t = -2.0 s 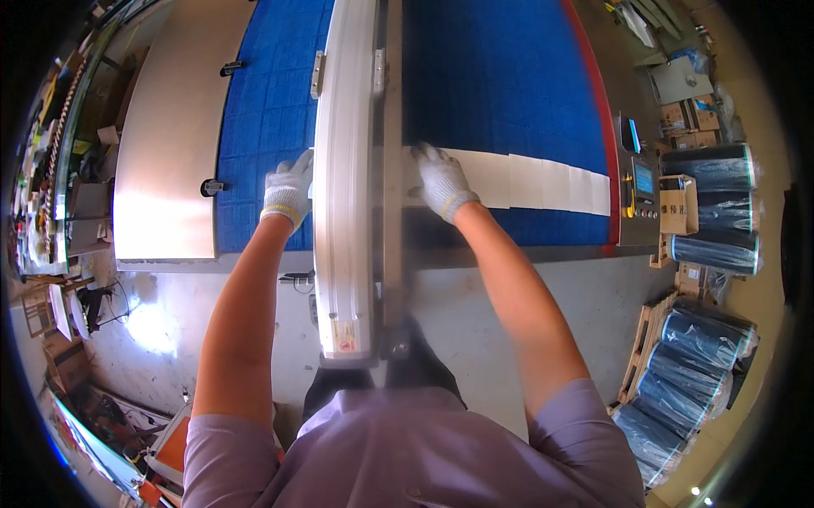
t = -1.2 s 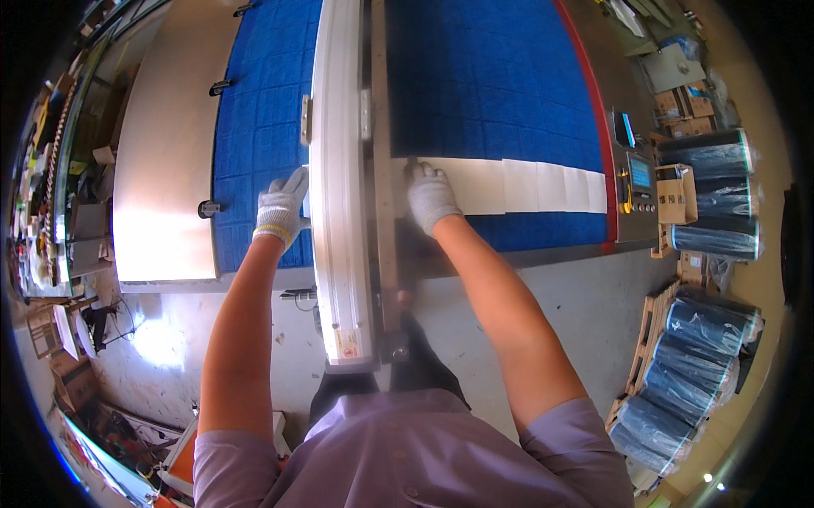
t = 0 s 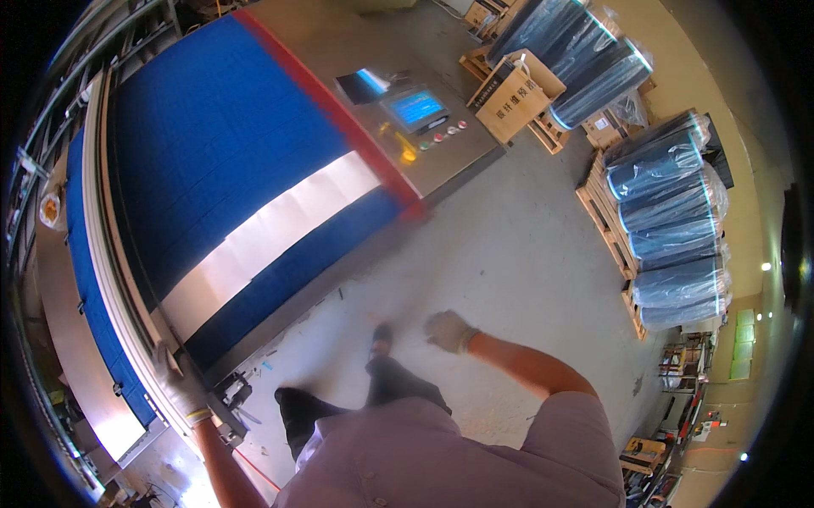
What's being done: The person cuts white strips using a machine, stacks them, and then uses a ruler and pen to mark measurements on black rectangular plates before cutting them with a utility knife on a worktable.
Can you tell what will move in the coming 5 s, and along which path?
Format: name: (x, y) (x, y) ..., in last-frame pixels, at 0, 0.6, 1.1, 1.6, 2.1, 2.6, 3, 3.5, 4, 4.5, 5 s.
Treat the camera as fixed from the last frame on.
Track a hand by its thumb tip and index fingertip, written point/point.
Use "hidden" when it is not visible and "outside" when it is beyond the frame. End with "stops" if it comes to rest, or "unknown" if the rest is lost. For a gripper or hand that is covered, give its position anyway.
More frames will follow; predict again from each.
yellow utility knife: (403, 144) (403, 144) (386, 132) (375, 218) (373, 220) (376, 213) (375, 209) (345, 243) (317, 252) (257, 313) (224, 342)
stack of cut black-and-white sheets: (267, 235) (267, 235) (267, 235) (267, 235) (357, 182) (363, 179) (364, 177) (338, 190) (295, 220) (251, 261) (225, 291)
left hand: (179, 357)/(163, 341) (413, 212)/(408, 192) (402, 149)/(378, 137) (388, 225)/(380, 231) (381, 224)/(376, 229) (388, 218)/(376, 223) (386, 215)/(374, 218) (358, 244)/(360, 250) (329, 258)/(325, 266) (270, 311)/(275, 312) (237, 340)/(244, 344)
right hand: (428, 341)/(429, 334) (438, 163)/(440, 147) (438, 168)/(436, 142) (370, 195)/(348, 185) (370, 175)/(364, 176) (395, 180)/(367, 174) (393, 173)/(362, 168) (339, 184)/(332, 190) (286, 221)/(283, 224) (232, 266)/(235, 265) (193, 305)/(195, 304)

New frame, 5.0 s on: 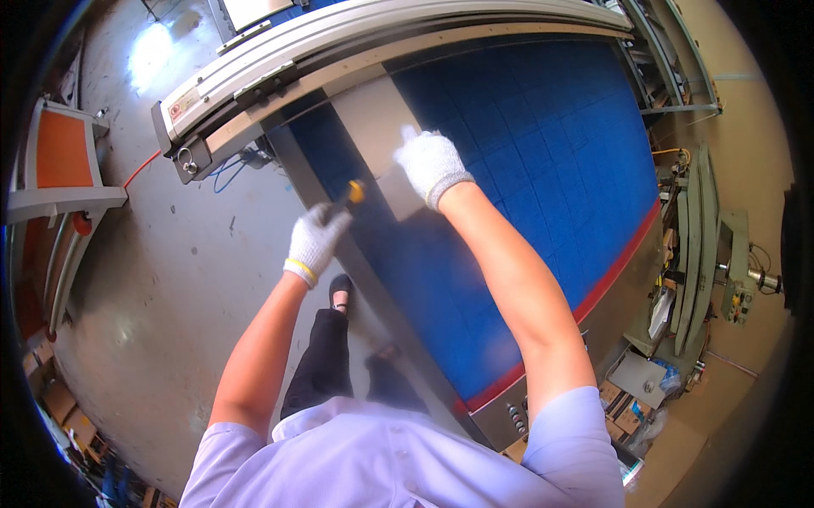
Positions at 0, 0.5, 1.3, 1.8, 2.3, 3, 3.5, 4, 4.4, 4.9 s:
yellow utility knife: (348, 197) (334, 144) (320, 228) (357, 269) (519, 363) (505, 362) stops
stack of cut black-and-white sheets: (402, 180) (378, 144) (364, 179) (484, 313) (533, 455) (542, 454) (543, 417) (555, 386) (543, 322) (575, 306)
left hand: (347, 215)/(338, 214) (330, 151)/(328, 161) (323, 239)/(312, 227) (364, 299)/(363, 292) (512, 382)/(530, 369) (508, 441)/(518, 429) (558, 423)/(556, 414) (564, 386)/(558, 384) (554, 337)/(552, 333) (581, 315)/(580, 318)
right hand: (405, 154)/(403, 153) (383, 115)/(378, 112) (346, 189)/(341, 166) (485, 337)/(496, 336) (511, 457)/(520, 456) (530, 460)/(536, 458) (530, 446)/(558, 438) (540, 420)/(571, 406) (579, 401)/(586, 390) (585, 363)/(592, 359)

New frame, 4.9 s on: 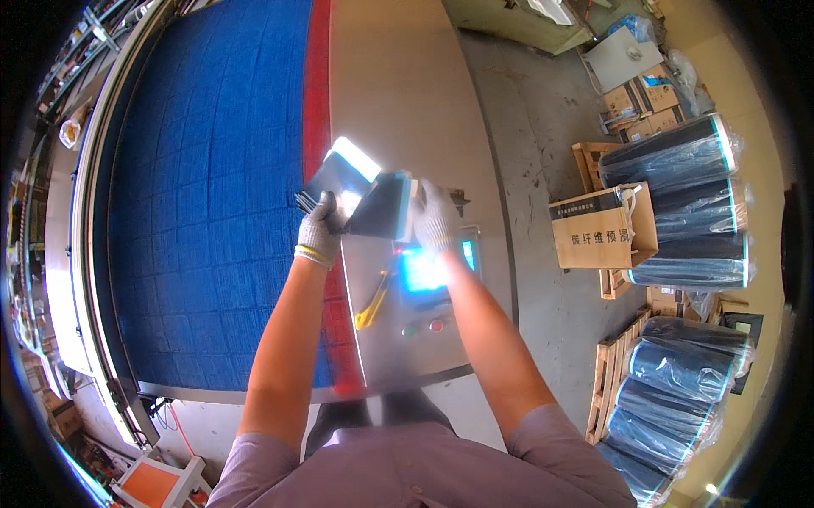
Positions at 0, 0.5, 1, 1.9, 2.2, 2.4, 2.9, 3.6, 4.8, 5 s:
stack of cut black-and-white sheets: (338, 182) (349, 185) (323, 196) (295, 223) (242, 256) (228, 277) (235, 389) outside outside outside
stack of black sheets with blue edge: (382, 207) (382, 212) (362, 212) (330, 243) (278, 278) (274, 294) hidden hidden hidden hidden
left hand: (323, 196)/(331, 195) (333, 197)/(343, 193) (305, 208)/(317, 204) (281, 243)/(294, 236) (228, 274)/(246, 260) (215, 293)/(231, 278) (230, 429)/(228, 403) outside outside outside
right hand: (412, 201)/(424, 180) (391, 173)/(404, 174) (353, 181)/(367, 174) (312, 216)/(318, 220) (277, 240)/(263, 246) (272, 284)/(263, 279) (272, 367)/(269, 357) outside outside outside

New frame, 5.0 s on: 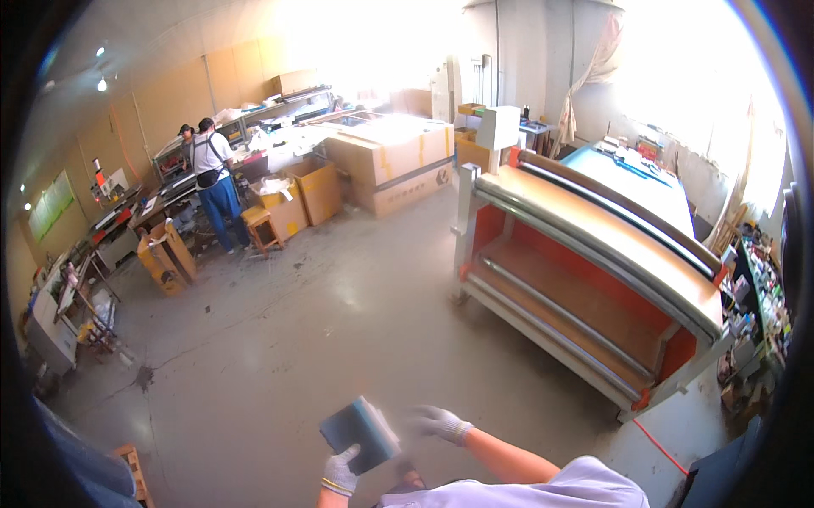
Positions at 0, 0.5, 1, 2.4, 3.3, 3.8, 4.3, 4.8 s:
stack of cut black-and-white sheets: (359, 434) (326, 319) (311, 275) hidden (547, 137) (581, 149) stops
left hand: (359, 446)/(358, 432) (320, 324)/(316, 325) (312, 277)/(307, 279) (503, 121)/(507, 122) (546, 140)/(549, 145) (580, 153)/(585, 154) stops
right hand: (419, 422)/(419, 411) (504, 401)/(509, 407) (404, 220)/(408, 223) (480, 139)/(482, 142) (545, 140)/(547, 144) (579, 154)/(585, 158) (584, 148)/(588, 158) (579, 157)/(583, 160)

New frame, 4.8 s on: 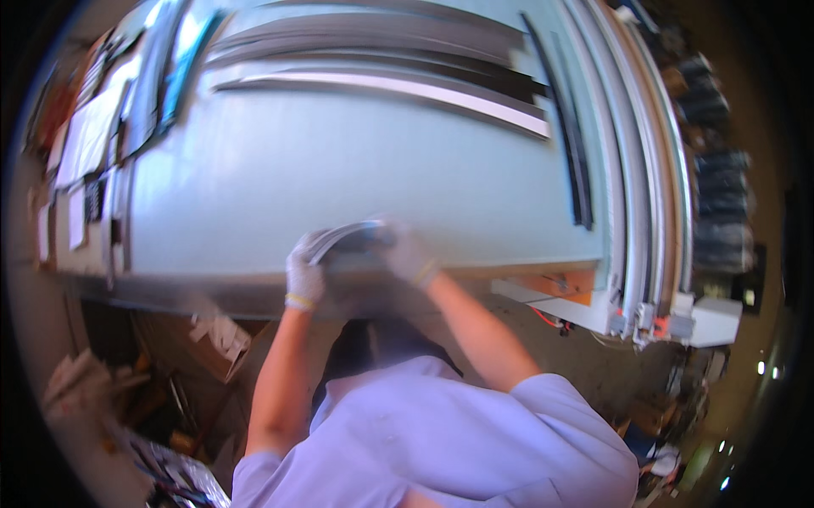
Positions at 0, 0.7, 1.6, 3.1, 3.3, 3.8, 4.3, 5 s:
stack of cut black-and-white sheets: (350, 241) (426, 194) (396, 209) stops
cardboard box of white scraps: (214, 340) (214, 340) (206, 308) (292, 449) (320, 411) (320, 411) hidden hidden
left hand: (327, 254)/(331, 236) (282, 273)/(278, 267) (233, 372)/(235, 377) (351, 470)/(354, 466) (353, 474)/(357, 472) (230, 410)/(233, 408) (114, 340)/(115, 334) (41, 249)/(43, 248)
right hand: (363, 245)/(368, 224) (436, 202)/(463, 177) (197, 284)/(166, 274) (184, 272)/(161, 262) (189, 275)/(163, 265) (199, 291)/(172, 272) (207, 313)/(184, 281) (107, 268)/(113, 274)

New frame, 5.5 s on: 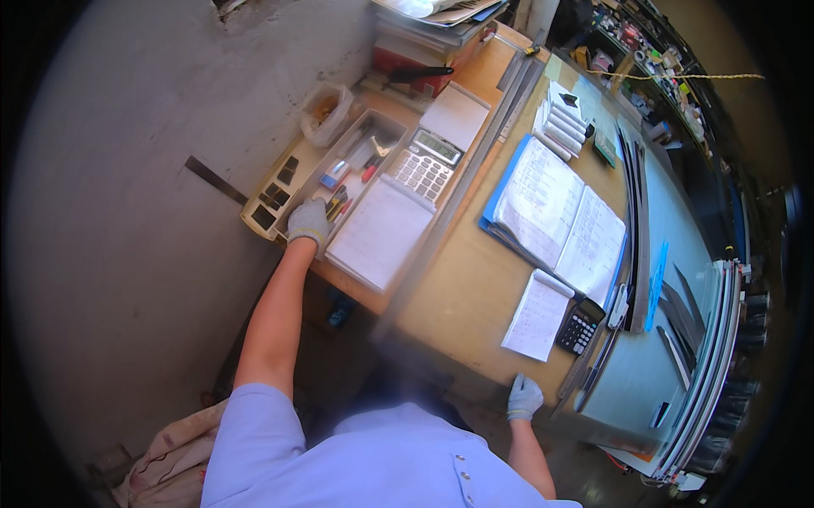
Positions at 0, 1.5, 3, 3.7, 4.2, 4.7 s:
black and yellow utility knives: (336, 203) (319, 184) (550, 372) (535, 370) (556, 364) (570, 366)
red and white pen: hidden (328, 197) (555, 390) (559, 410) (530, 436) (566, 480)
long steel ruler: (582, 362) (582, 362) (582, 362) (569, 366) (555, 384) (593, 396)
left hand: (331, 223)/(318, 210) (336, 205)/(330, 199) (532, 389)/(537, 370) (529, 390)/(529, 364) (546, 382)/(550, 351) (566, 386)/(566, 360)
right hand: (519, 375)/(520, 384) (518, 374)/(516, 383) (550, 375)/(553, 375) (553, 404)/(564, 405) (528, 430)/(535, 431) (561, 467)/(561, 466)

